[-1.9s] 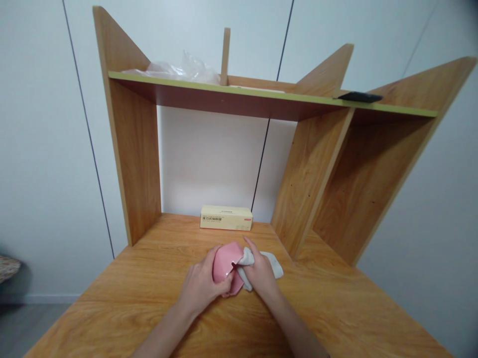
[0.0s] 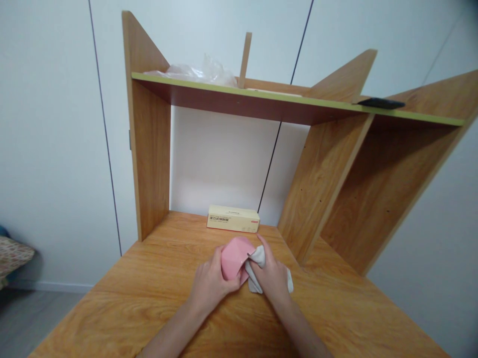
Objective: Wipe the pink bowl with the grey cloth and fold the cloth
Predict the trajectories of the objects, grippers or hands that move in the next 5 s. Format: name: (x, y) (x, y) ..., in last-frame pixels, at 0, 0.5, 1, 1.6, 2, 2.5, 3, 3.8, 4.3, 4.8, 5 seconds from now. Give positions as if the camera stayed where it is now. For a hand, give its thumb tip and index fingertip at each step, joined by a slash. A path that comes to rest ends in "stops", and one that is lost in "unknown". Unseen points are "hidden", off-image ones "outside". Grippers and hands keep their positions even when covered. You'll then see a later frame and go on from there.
left hand: (238, 273)/(226, 248) (239, 276)/(228, 248) (240, 272)/(222, 236) (238, 278)/(230, 265) (238, 281)/(230, 264) (242, 272)/(229, 245) (238, 273)/(227, 256) (238, 271)/(226, 244) (240, 277)/(231, 257) (242, 282)/(236, 258) (243, 279)/(237, 253)

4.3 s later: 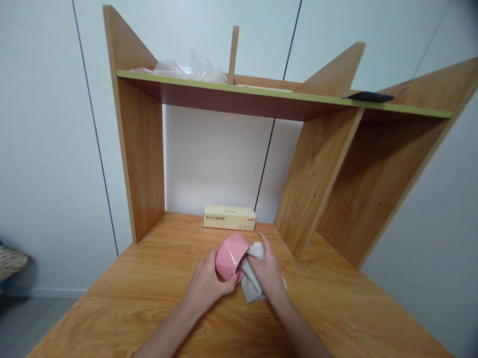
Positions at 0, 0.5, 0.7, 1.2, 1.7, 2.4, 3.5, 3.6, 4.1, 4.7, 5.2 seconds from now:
pink bowl: (232, 257) (237, 259) (236, 261) (231, 250) (235, 260) (233, 253) (193, 230) (199, 233) (223, 247) (271, 242) (274, 250)
grey cloth: (252, 273) (257, 269) (256, 273) (252, 276) (257, 267) (254, 277) (230, 274) (230, 275) (235, 286) (235, 286) (235, 282)
left hand: (236, 275)/(227, 255) (238, 280)/(232, 256) (239, 277)/(232, 251) (234, 271)/(225, 252) (237, 274)/(228, 251) (235, 273)/(225, 249) (186, 234)/(186, 248) (189, 236)/(191, 251) (214, 246)/(213, 257) (201, 246)/(201, 244) (195, 248)/(187, 260)
right hand: (247, 253)/(254, 236) (251, 254)/(258, 232) (250, 256)/(255, 235) (246, 252)/(253, 234) (249, 254)/(257, 231) (247, 254)/(257, 232) (254, 260)/(246, 253) (253, 266)/(242, 262) (239, 245)/(241, 231) (280, 238)/(279, 236) (284, 244)/(281, 249)

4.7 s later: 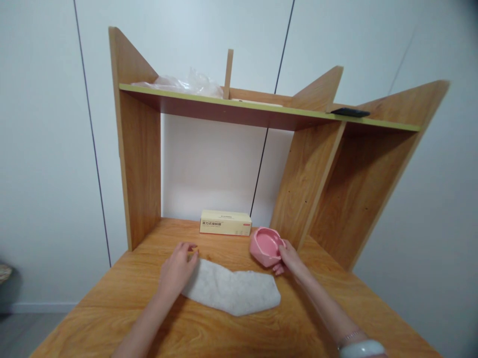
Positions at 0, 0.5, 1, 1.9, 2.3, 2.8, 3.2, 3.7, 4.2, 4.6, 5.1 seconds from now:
grey cloth: (232, 288) (231, 287) (229, 289) (266, 305) (239, 307) (237, 297) (229, 307) (270, 290) (289, 286) stops
left hand: (197, 252)/(198, 250) (192, 254)/(183, 267) (191, 272)/(190, 278) (235, 301)/(248, 294) (215, 279)/(225, 274) (203, 266)/(207, 268) (207, 271)/(212, 275) (207, 274)/(213, 278) (208, 278)/(213, 281) (209, 283)/(213, 289) (210, 286)/(213, 291)
right hand: (274, 243)/(274, 241) (278, 249)/(276, 254) unknown

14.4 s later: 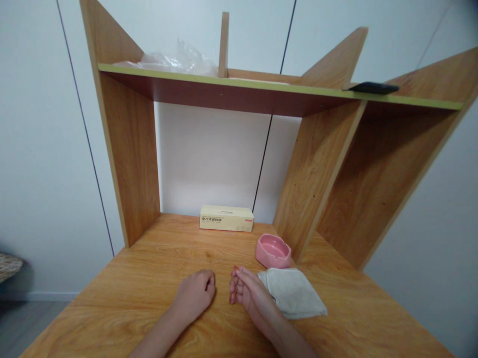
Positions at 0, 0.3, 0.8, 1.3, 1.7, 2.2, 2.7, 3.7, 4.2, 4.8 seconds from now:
left hand: (208, 286)/(212, 292) (208, 286)/(212, 292) (208, 285)/(212, 292) (208, 285)/(212, 292) (207, 285)/(212, 291) (209, 279)/(219, 268) stops
right hand: (235, 269)/(234, 278) (236, 269)/(234, 278) (235, 270)/(234, 278) (235, 270)/(234, 278) (234, 270)/(232, 280) (227, 289)/(220, 271) (223, 302)/(222, 277) stops

